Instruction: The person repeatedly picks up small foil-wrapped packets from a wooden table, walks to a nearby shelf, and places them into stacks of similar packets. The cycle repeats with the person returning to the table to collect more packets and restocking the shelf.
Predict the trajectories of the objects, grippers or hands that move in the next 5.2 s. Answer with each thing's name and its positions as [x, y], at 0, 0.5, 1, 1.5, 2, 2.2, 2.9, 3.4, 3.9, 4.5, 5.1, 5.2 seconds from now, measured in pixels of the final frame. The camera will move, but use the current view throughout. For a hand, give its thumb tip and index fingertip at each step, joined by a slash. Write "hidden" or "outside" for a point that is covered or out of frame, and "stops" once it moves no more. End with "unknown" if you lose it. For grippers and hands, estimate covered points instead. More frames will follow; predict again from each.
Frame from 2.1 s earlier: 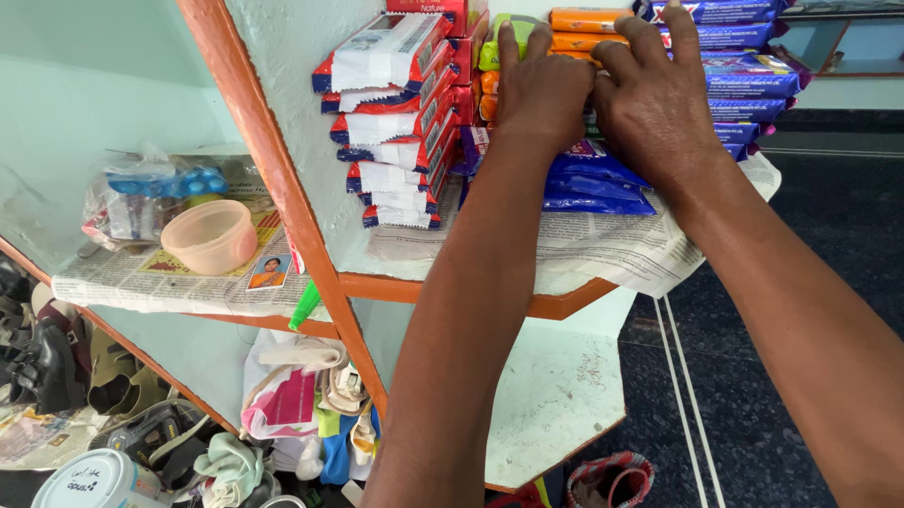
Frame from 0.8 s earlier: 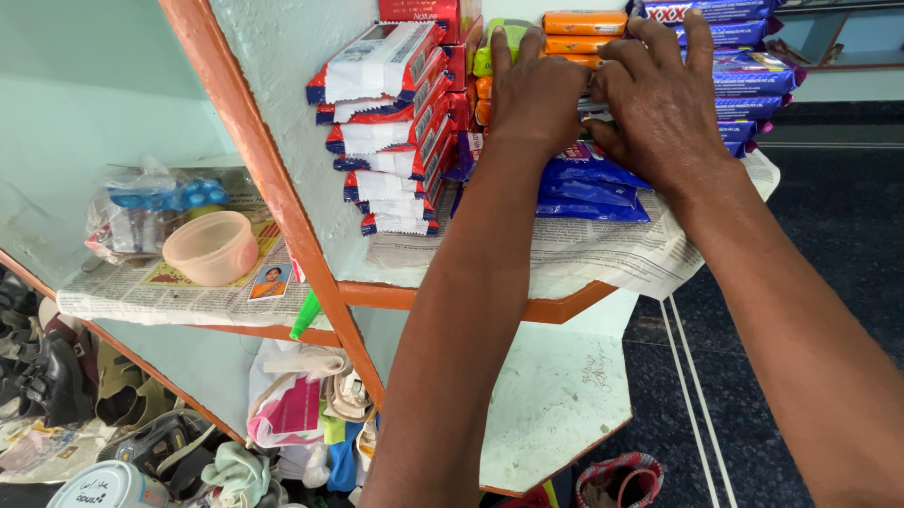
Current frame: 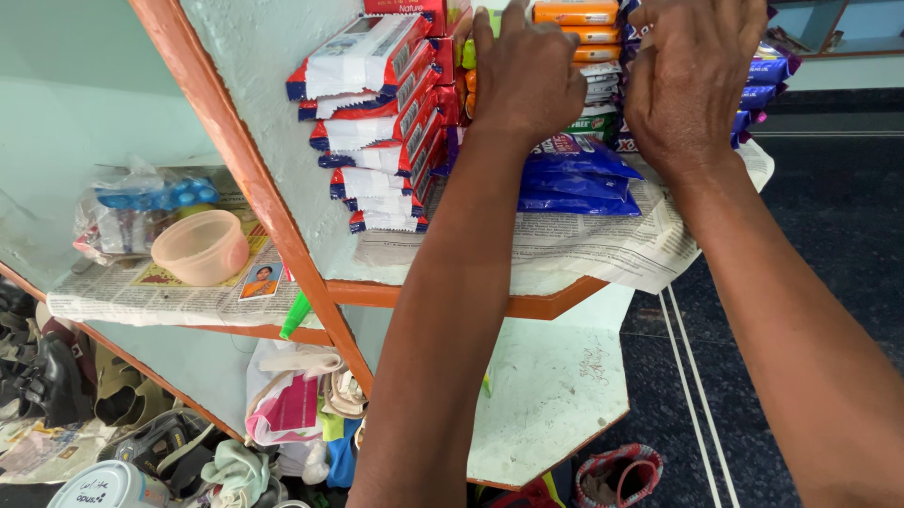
left hand: [573, 75]/[571, 47] [551, 13]/[547, 20] outside [836, 166]/[879, 114] outside outside unknown
right hand: [665, 46]/[644, 35] [676, 30]/outside [736, 47]/[738, 7] [886, 188]/[901, 140] outside outside unknown

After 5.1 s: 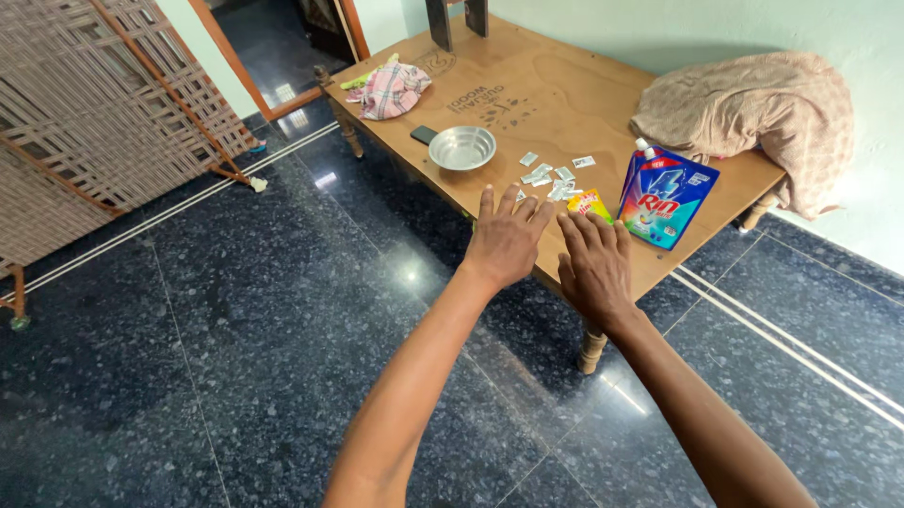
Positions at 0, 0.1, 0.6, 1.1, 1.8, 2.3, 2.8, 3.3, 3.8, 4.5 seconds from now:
left hand: [530, 236]/[546, 200] [531, 229]/[548, 193] [553, 178]/[561, 157] [555, 182]/[560, 167] [522, 189]/[526, 178] [511, 214]/[511, 203] [512, 221]/[510, 205] [508, 222]/[507, 204] [514, 228]/[513, 220] [524, 236]/[526, 233]
right hand: [563, 260]/[564, 214] [562, 248]/[562, 207] [588, 193]/[588, 160] [590, 191]/[586, 164] [551, 196]/[548, 176] [539, 211]/[534, 195] [531, 222]/[525, 207] [524, 230]/[511, 206] [519, 226]/[515, 218] [534, 238]/[532, 236]

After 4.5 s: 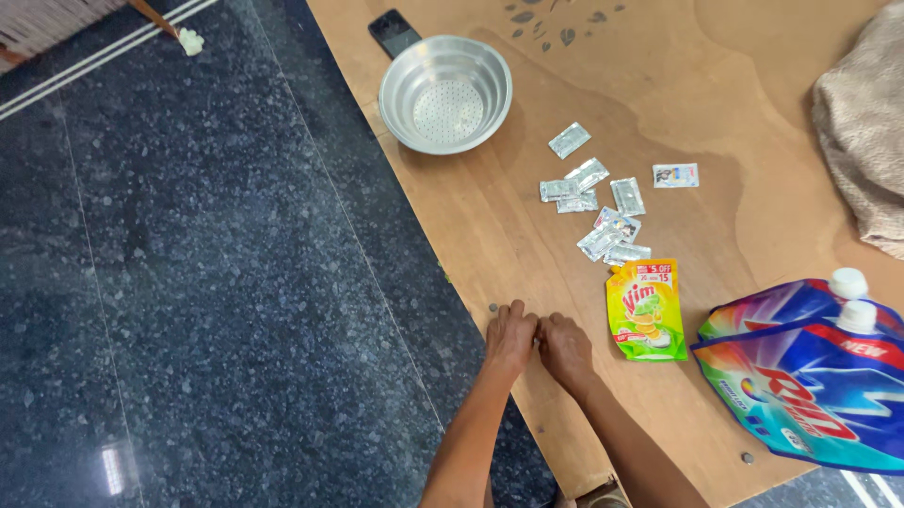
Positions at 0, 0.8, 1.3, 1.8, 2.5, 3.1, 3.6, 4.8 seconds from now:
small white printed foil sachet: [545, 293] [581, 359] [596, 362] [543, 367] hidden hidden hidden hidden
left hand: [527, 334]/[531, 330] [549, 335]/[552, 332] [553, 324]/[555, 323] [520, 323]/[511, 320] outside unknown
right hand: [544, 338]/[542, 335] [577, 343]/[576, 326] [592, 334]/[586, 321] [555, 326]/[545, 302] outside unknown

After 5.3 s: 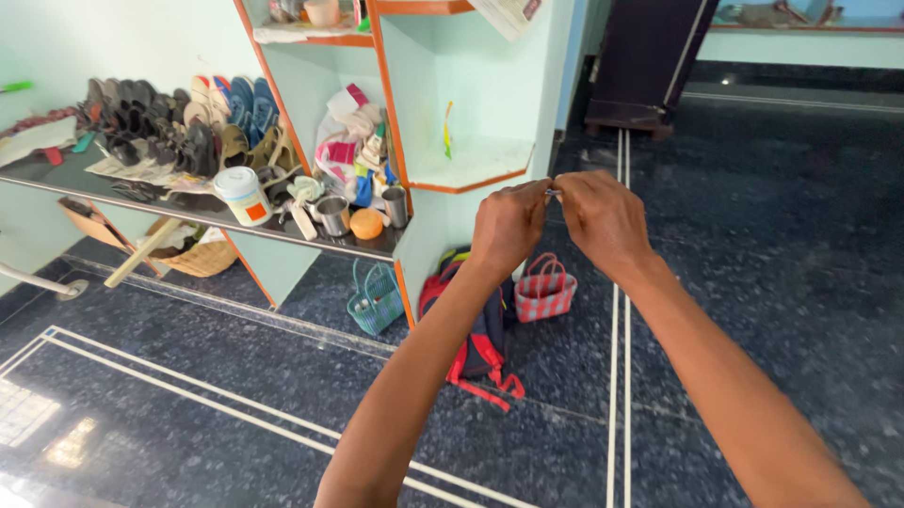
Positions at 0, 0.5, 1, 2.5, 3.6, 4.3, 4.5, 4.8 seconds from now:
small white printed foil sachet: [552, 192] [486, 140] [440, 64] outside outside outside stops
left hand: [544, 197]/[550, 183] [475, 147]/[478, 141] [434, 77]/[438, 66] outside outside outside outside outside
right hand: [565, 196]/[559, 183] [494, 144]/[489, 129] [455, 68]/[451, 64] outside outside outside stops

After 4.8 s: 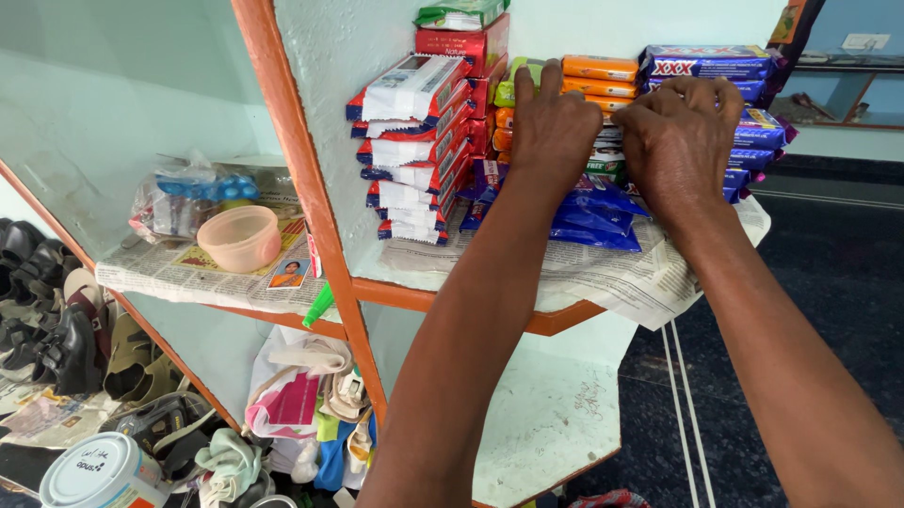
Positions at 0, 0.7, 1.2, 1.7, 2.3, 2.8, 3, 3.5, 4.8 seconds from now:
left hand: [582, 119]/[580, 122] [566, 112]/[585, 95] [561, 91]/[587, 59] [586, 85]/[609, 55] [623, 78]/[644, 56] [735, 206]/[758, 172] [812, 258]/[850, 223] outside unknown
right hand: [634, 126]/[625, 123] [651, 120]/[642, 100] [669, 117]/[671, 85] [660, 113]/[666, 76] [656, 130]/[659, 97] [762, 231]/[774, 195] [837, 296]/[864, 256] outside unknown

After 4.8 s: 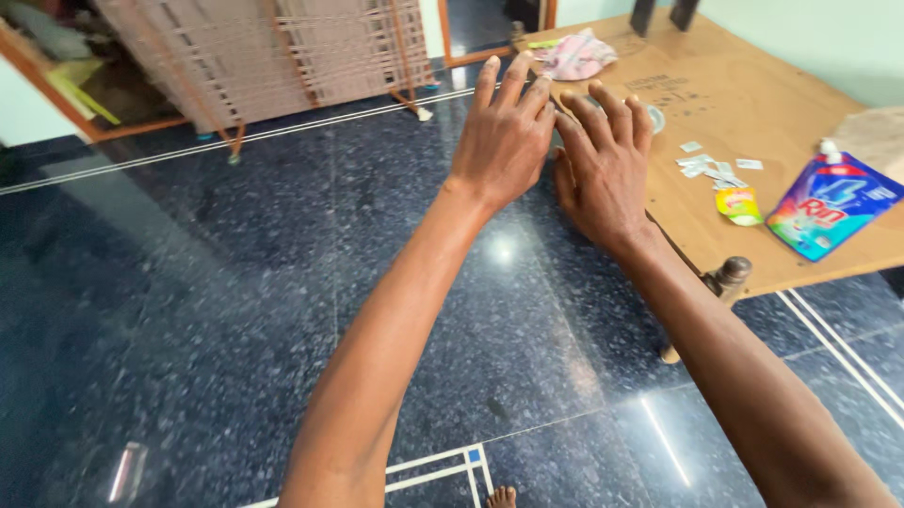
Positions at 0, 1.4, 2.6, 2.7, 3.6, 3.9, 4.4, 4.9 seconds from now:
left hand: [542, 131]/[544, 107] [691, 166]/[691, 157] [671, 137]/[679, 131] [673, 141]/[680, 137] [689, 152]/[693, 149] [683, 162]/[687, 158] [668, 183]/[671, 180] [664, 199]/[671, 193]
right hand: [562, 157]/[555, 111] [693, 192]/[702, 161] [693, 159]/[696, 136] [700, 162]/[702, 139] [722, 154]/[721, 138] [713, 159]/[713, 145] [689, 186]/[690, 178] [675, 194]/[678, 182]

